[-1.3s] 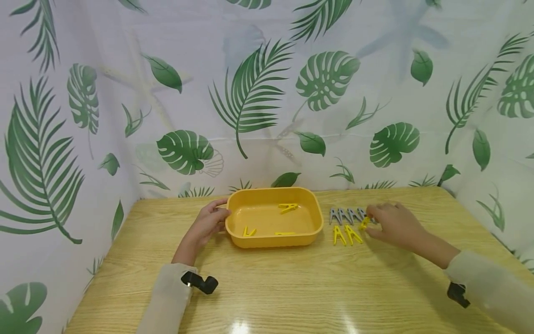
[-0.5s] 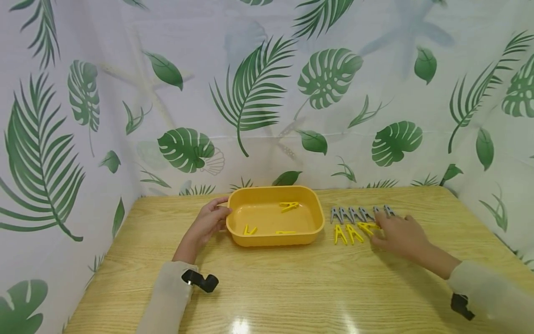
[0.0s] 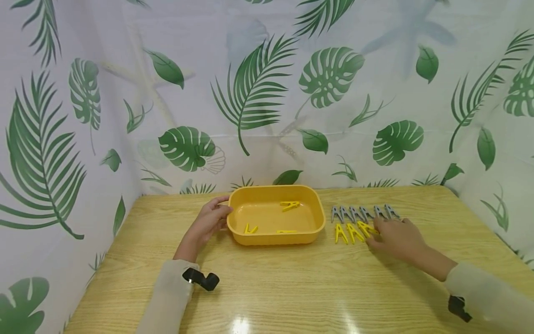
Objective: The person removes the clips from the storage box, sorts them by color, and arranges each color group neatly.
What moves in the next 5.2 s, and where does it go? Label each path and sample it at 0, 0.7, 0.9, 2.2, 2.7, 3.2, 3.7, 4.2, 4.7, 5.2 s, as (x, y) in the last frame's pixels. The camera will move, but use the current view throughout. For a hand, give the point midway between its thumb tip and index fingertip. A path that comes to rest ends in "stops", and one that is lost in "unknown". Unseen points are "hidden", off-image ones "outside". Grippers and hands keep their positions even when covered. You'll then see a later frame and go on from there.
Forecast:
right hand: (372, 233) (370, 237) (369, 237) (297, 204) (290, 205) (290, 206) (292, 208) (296, 212) (292, 209) (294, 204)

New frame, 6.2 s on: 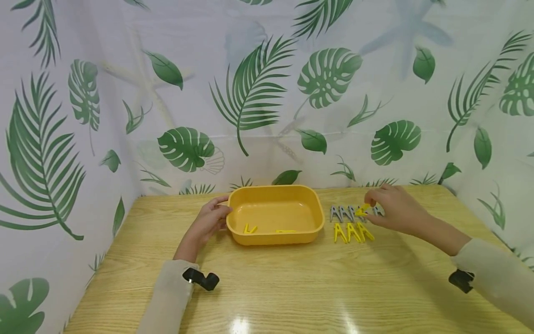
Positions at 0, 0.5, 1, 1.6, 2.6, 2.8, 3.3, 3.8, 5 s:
yellow clothespin: (362, 212) (378, 224) (377, 227) stops
right hand: (366, 208) (380, 223) (383, 229) (380, 234) (372, 227) (362, 216) (313, 201) (274, 211) (267, 221)

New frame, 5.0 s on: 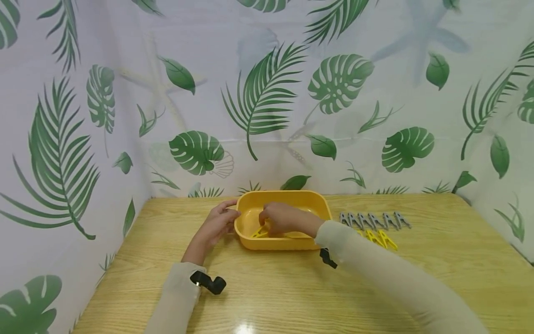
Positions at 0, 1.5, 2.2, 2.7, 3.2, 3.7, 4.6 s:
yellow clothespin: (261, 231) (365, 209) (399, 231) (401, 233) (400, 236) stops
right hand: (274, 225) (372, 211) (403, 228) (404, 232) (404, 240) (402, 244) (399, 235)

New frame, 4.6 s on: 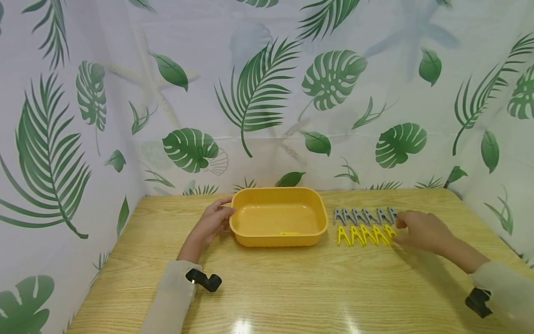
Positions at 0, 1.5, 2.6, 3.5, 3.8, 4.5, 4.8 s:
yellow clothespin: (289, 234) (289, 232) (281, 227) (297, 210) (306, 203) (358, 199) (385, 207)
right hand: (392, 230) (297, 223) (292, 219) (307, 204) (317, 199) (367, 198) (392, 206)

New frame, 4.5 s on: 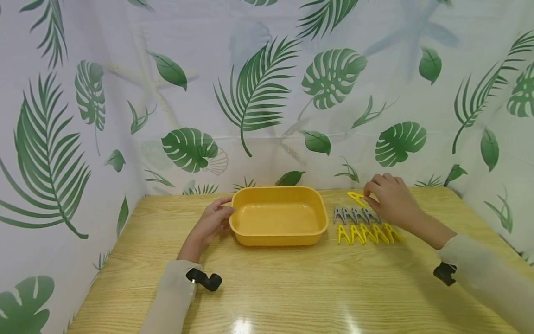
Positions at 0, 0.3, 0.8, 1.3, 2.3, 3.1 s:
yellow clothespin: (358, 199) (385, 206) (405, 220) (405, 228) (401, 232) (401, 231)
right hand: (367, 197) (392, 205) (412, 219) (412, 225) (407, 230) (408, 228)

